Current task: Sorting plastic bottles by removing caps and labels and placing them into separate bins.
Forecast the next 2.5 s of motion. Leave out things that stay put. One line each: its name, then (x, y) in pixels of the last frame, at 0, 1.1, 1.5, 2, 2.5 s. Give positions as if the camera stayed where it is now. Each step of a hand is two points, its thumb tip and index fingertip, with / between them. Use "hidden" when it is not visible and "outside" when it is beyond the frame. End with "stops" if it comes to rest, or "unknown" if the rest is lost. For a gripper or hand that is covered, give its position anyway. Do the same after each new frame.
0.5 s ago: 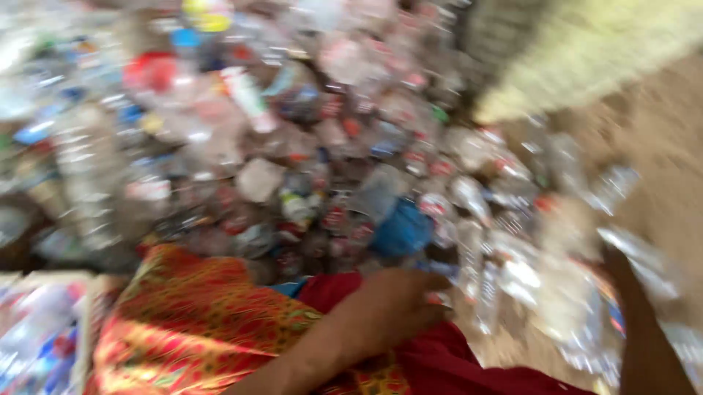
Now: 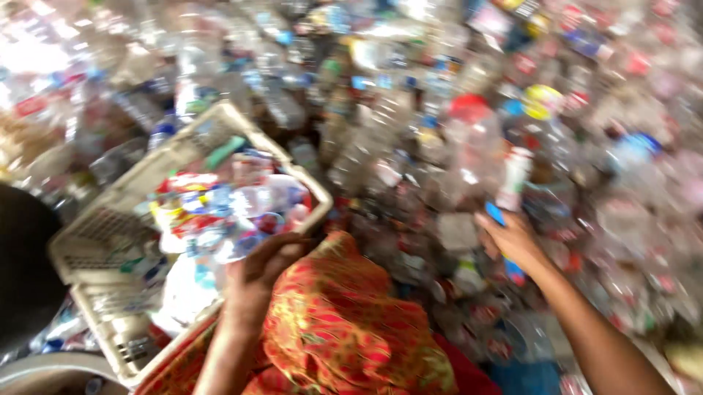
large clear plastic bottle: hidden (71, 278) outside outside outside
blue utility knife: (504, 241) (79, 148) outside outside outside
left hand: (292, 257)/(301, 243) (117, 320)/(17, 281) outside outside outside
right hand: (486, 220)/(487, 235) outside/(26, 149) outside outside outside

